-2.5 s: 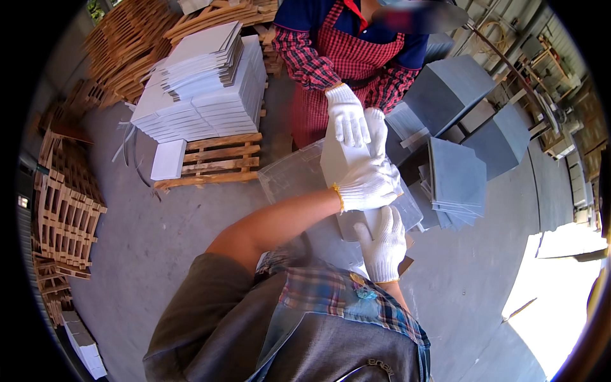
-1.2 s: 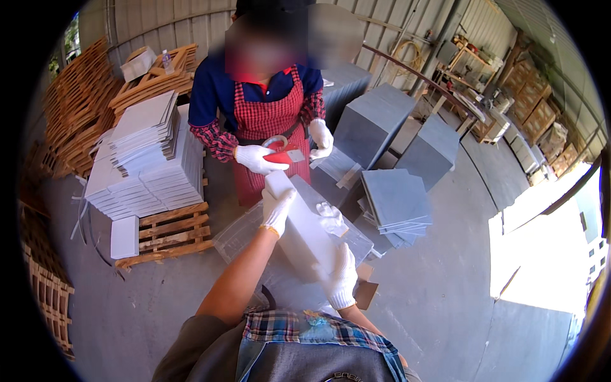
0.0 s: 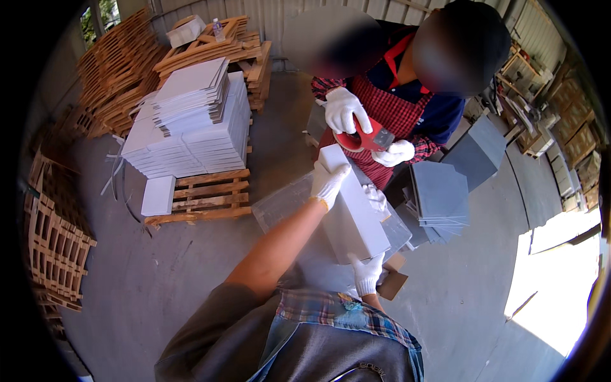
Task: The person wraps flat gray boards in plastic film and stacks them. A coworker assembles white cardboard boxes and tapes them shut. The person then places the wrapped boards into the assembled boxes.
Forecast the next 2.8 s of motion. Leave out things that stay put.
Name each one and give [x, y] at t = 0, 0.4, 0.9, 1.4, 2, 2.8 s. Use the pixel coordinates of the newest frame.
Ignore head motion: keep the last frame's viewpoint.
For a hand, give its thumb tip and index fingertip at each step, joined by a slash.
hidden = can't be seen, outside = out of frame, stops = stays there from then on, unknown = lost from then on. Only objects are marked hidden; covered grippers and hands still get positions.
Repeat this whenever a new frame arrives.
left hand: [347, 166]/[331, 163] [345, 166]/[329, 164] [346, 162]/[329, 160] [343, 159]/[330, 157] [336, 162]/[325, 162] [364, 233]/[345, 218]

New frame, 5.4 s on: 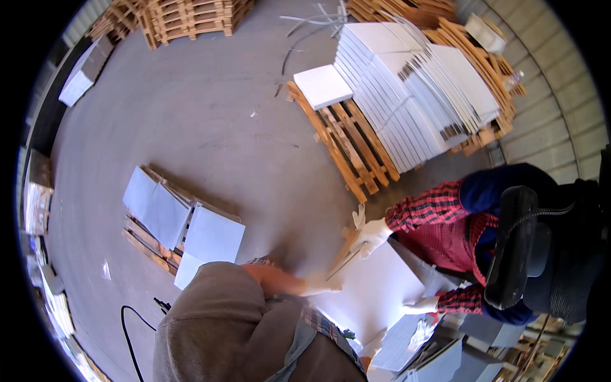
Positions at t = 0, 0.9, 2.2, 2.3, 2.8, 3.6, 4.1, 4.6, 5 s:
white cardboard box: [368, 289] [363, 252] [292, 94] [296, 88] [310, 87] [316, 86] [322, 82] stops
left hand: [340, 289]/[338, 282] [336, 229]/[334, 218] [302, 81]/[303, 85] [305, 80]/[307, 82] [320, 71]/[317, 69] [289, 82]/[286, 88] [295, 77]/[293, 82] [266, 61]/[261, 63] [266, 47]/[260, 49]
right hand: [385, 327]/[379, 324] [377, 263]/[369, 262] [303, 125]/[308, 128] [323, 104]/[327, 106] [295, 114]/[296, 123] [304, 111]/[300, 109] [309, 110]/[305, 105] [275, 70]/[270, 72] [255, 76]/[250, 82]

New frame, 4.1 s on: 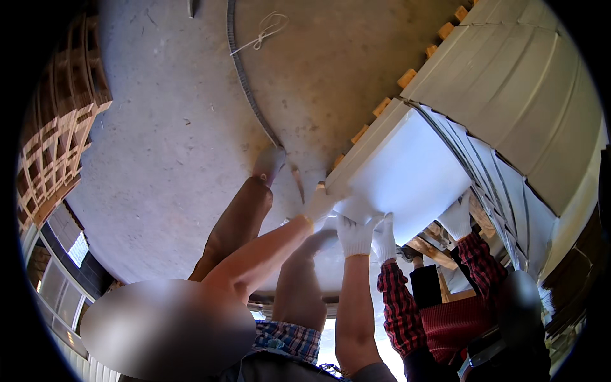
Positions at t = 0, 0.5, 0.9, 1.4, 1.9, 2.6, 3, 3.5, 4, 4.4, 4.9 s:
left hand: [345, 196]/[341, 191] [277, 246]/[264, 232] [247, 239]/[232, 226] [295, 302]/[283, 279] [367, 333]/[362, 318] [407, 339]/[408, 327] [420, 349]/[421, 339] [417, 334]/[416, 324] [424, 340]/[423, 332] [422, 347]/[418, 339] [427, 348]/[419, 341]
right hand: [388, 218]/[383, 221] [325, 282]/[316, 281] [313, 325]/[306, 316] [317, 351]/[314, 342] [306, 350]/[303, 342] [345, 370]/[339, 362] [356, 362]/[352, 359] [380, 366]/[376, 361] [367, 362]/[363, 358] [368, 370]/[365, 367] [388, 367]/[386, 364]

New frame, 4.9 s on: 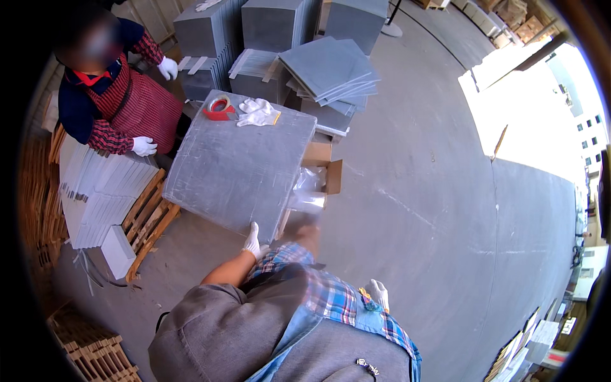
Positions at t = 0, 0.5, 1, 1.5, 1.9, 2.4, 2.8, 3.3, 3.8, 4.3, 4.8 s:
flat gray square board: [320, 67] [320, 67] [320, 67] [320, 67] [320, 67] [324, 70] [321, 71] [326, 64] [324, 91] [312, 148] [309, 147]
left hand: [249, 223]/[261, 231] [250, 231]/[264, 230] [249, 232]/[256, 237] [253, 241]/[261, 244] [257, 216]/[244, 230] [314, 93]/[305, 101] [305, 95]/[295, 107] [314, 73]/[306, 86] [323, 125]/[316, 132] [313, 181]/[307, 191] [311, 163]/[292, 148]
right hand: [370, 280]/[368, 281] [364, 187]/[360, 191] [320, 146]/[316, 147] [307, 137]/[304, 138] [321, 126]/[321, 126] [358, 76]/[365, 70] [358, 73]/[364, 76] [354, 62]/[357, 68] [360, 75]/[363, 87] [348, 123]/[353, 135] [347, 126]/[349, 136]

